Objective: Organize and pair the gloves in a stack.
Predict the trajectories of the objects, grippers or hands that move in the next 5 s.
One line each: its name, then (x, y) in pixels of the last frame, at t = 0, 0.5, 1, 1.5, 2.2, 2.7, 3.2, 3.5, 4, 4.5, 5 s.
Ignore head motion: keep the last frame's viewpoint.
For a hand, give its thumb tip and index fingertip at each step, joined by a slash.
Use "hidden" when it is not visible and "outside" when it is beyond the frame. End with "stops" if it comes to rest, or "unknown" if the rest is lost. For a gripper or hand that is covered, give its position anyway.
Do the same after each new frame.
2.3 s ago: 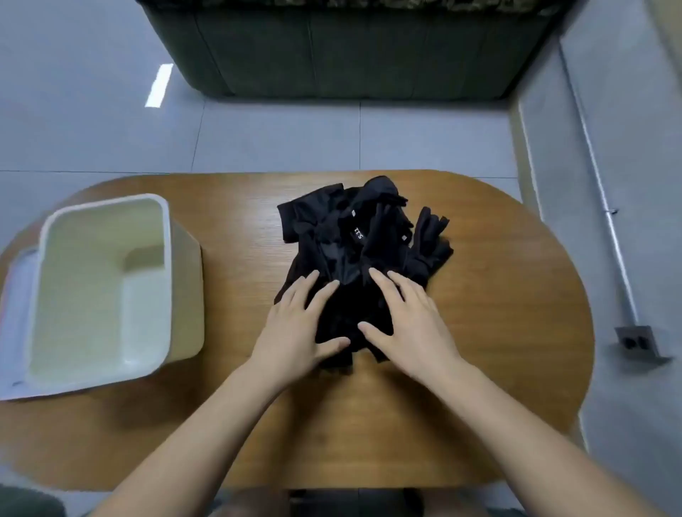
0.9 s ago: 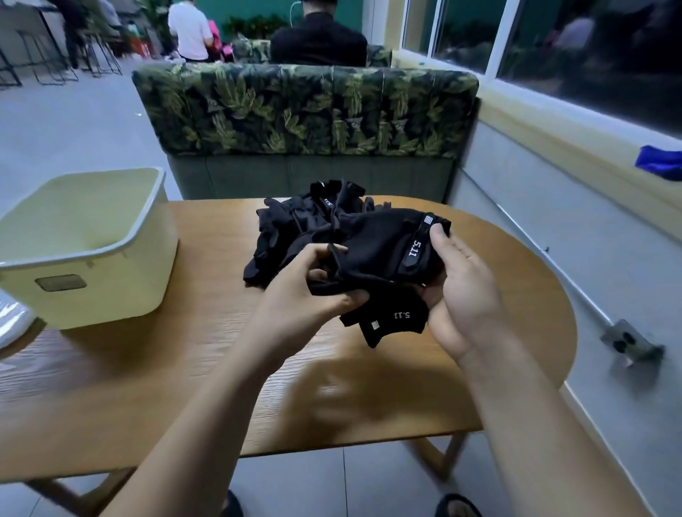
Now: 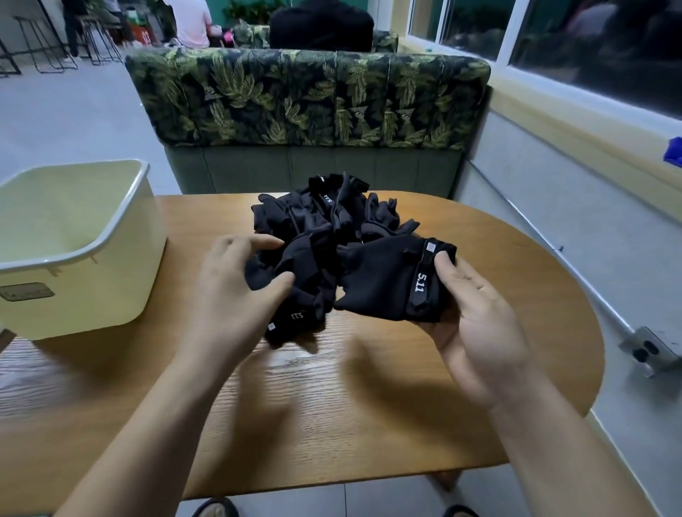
black fingerless glove: (394, 279) (366, 339) (368, 357) (364, 363) (363, 367) (373, 408) stops
black fingerless glove: (296, 290) (274, 304) (274, 304) (274, 304) (274, 304) (281, 309) (283, 304) (293, 291) (384, 314) (387, 324) (379, 343)
left hand: (288, 276)/(282, 243) (350, 363)/(370, 322) (368, 380)/(354, 370) (362, 393)/(378, 339) (322, 349)/(302, 347) (284, 309)/(269, 292) (283, 321)/(279, 298) (288, 299)/(279, 269) (363, 355)/(362, 331) (343, 319)/(335, 276) (333, 329)/(329, 315)
right hand: (439, 258)/(408, 242) (380, 353)/(373, 341) (370, 374)/(384, 334) (383, 357)/(374, 361) (365, 368)/(388, 330) (372, 345)/(374, 312) (356, 338)/(354, 316) (362, 321)/(355, 312) (400, 295)/(375, 285) (410, 291)/(381, 280) (414, 312)/(408, 306)

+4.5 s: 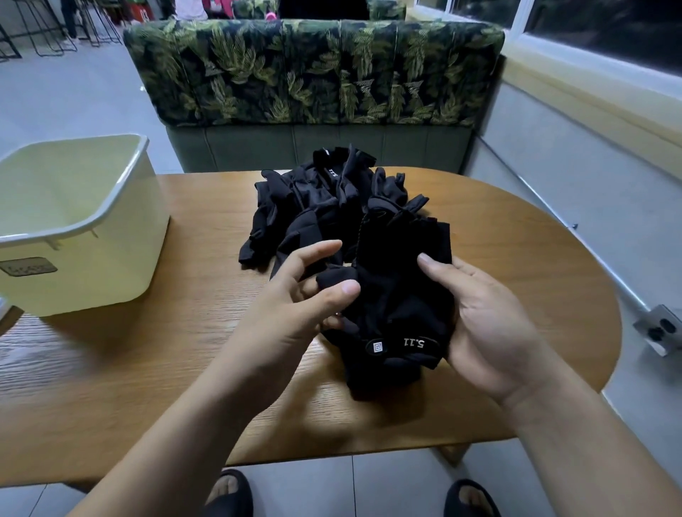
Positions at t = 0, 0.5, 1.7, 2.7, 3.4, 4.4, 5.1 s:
black fingerless glove: (378, 378) (378, 378) (378, 378) (371, 360) (457, 293) (485, 292) (485, 292)
black fingerless glove: (396, 293) (388, 316) (374, 325) (368, 326) (461, 278) (490, 273) (490, 273)
black fingerless glove: (306, 237) (306, 237) (306, 237) (306, 237) (314, 262) (345, 302) (328, 336)
left hand: (350, 290)/(342, 248) (339, 303)/(335, 288) (379, 371)/(363, 347) (354, 315)/(359, 284) (318, 304)/(302, 256) (322, 351)/(336, 353) (333, 326)/(325, 279)
right hand: (420, 262)/(389, 252) (424, 286)/(417, 280) (385, 336)/(397, 283) (371, 335)/(367, 284) (446, 299)/(444, 277) (383, 327)/(375, 286) (371, 319)/(383, 316)

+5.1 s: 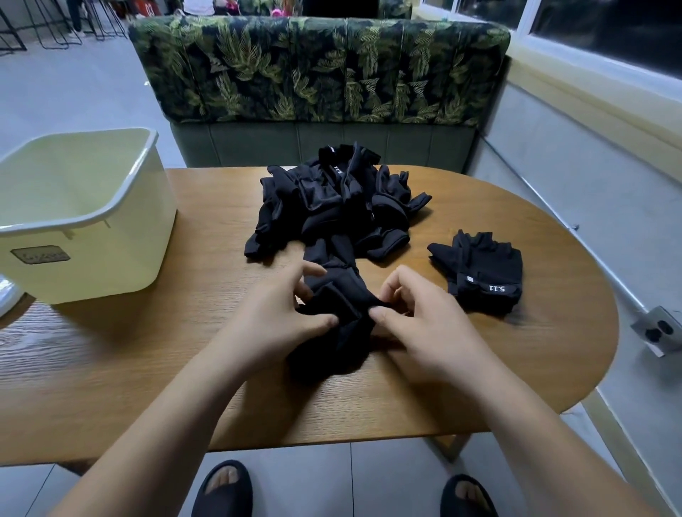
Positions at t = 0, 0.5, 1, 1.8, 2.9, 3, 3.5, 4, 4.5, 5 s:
black fingerless glove: (334, 325) (373, 291) (377, 280) (428, 356) (401, 340) (399, 340) (399, 347) stops
black fingerless glove: (331, 254) (331, 254) (331, 254) (331, 254) (331, 254) (331, 254) (334, 274) (319, 270) (390, 225) (446, 277)
left hand: (337, 319)/(329, 273) (352, 287)/(354, 276) (346, 263)/(349, 257) (373, 342)/(365, 328) (338, 327)/(342, 318) (333, 326)/(335, 327) (307, 288)/(309, 274) (308, 282)/(304, 281) (344, 262)/(330, 265) (372, 299)/(386, 289)
right hand: (374, 312)/(386, 309) (415, 274)/(424, 248) (404, 305)/(404, 287) (443, 274)/(435, 270) (391, 339)/(398, 303) (391, 339)/(398, 303) (409, 309)/(406, 300) (401, 304)/(395, 293) (387, 277)/(374, 294) (440, 281)/(401, 265)

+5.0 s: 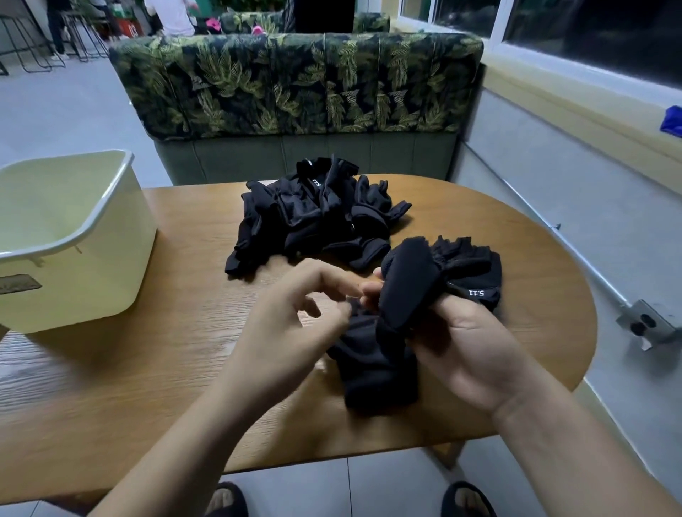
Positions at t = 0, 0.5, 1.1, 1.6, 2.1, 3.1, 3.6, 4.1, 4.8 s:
black fingerless glove: (375, 368) (375, 368) (375, 368) (375, 368) (375, 368) (375, 368) (375, 368) (375, 368) (390, 363)
black fingerless glove: (406, 290) (380, 310) (353, 296) (372, 287) (340, 274) (390, 321) (374, 336) (379, 344) (390, 333)
left hand: (346, 312)/(359, 302) (347, 307)/(342, 274) (328, 301)/(321, 265) (317, 291)/(303, 260) (362, 283)/(343, 262) (327, 317)/(327, 333) (313, 324)/(304, 331) (373, 360)/(372, 320) (373, 337)/(375, 317)
right hand: (412, 291)/(376, 276) (378, 309)/(353, 312) (370, 291)/(386, 302) (411, 265)/(386, 276) (383, 284)/(342, 269) (417, 296)/(403, 291) (387, 337)/(394, 296) (397, 345)/(407, 284) (368, 357)/(364, 316)

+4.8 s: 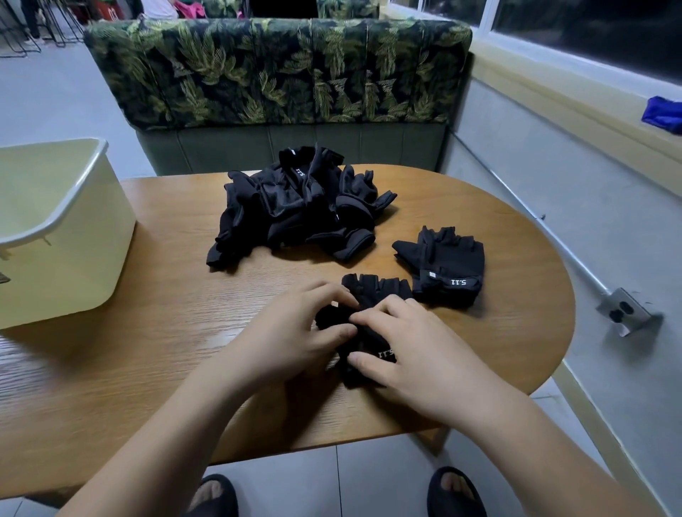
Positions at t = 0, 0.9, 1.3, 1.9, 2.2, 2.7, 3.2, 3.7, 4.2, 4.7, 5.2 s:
black fingerless glove: (368, 352) (420, 288) stops
black fingerless glove: (371, 322) (418, 268) stops
black fingerless glove: (285, 208) (296, 202) (291, 204) (288, 225) (312, 260) (316, 253) (306, 273) (263, 316) (299, 345) (305, 339) (317, 334)
left hand: (355, 327)/(357, 307) (314, 216)/(300, 196) (306, 209)/(297, 206) (287, 217)/(284, 221) (297, 251)/(295, 250) (284, 270)/(287, 261) (239, 262)/(294, 279) (245, 278)/(249, 282) (286, 325)/(265, 279) (321, 391)/(322, 366) (311, 375)/(319, 368)
right hand: (349, 347)/(346, 306) (409, 288)/(410, 266) (415, 267)/(412, 256) (379, 268)/(370, 259) (299, 324)/(314, 273) (330, 275)/(319, 261) (339, 273)/(320, 260) (313, 295)/(295, 325) (336, 320)/(334, 320) (346, 326)/(327, 322) (334, 329)/(327, 302)

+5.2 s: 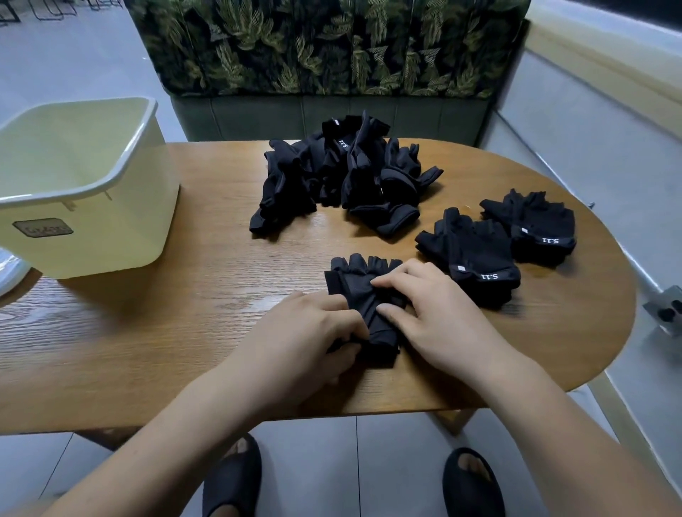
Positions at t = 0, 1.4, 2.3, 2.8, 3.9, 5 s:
black fingerless glove: (384, 217) (376, 209) (348, 227) (297, 224) (269, 310) (275, 308)
left hand: (359, 345)/(366, 339) (337, 283)/(325, 280) (325, 216)/(340, 230) (316, 252)/(306, 215) (230, 304)/(218, 302) (281, 233)/(276, 213)
right hand: (380, 303)/(373, 276) (386, 225)/(374, 199) (385, 235)/(366, 204) (378, 227)/(337, 203) (298, 289)/(290, 222) (340, 269)/(337, 239)

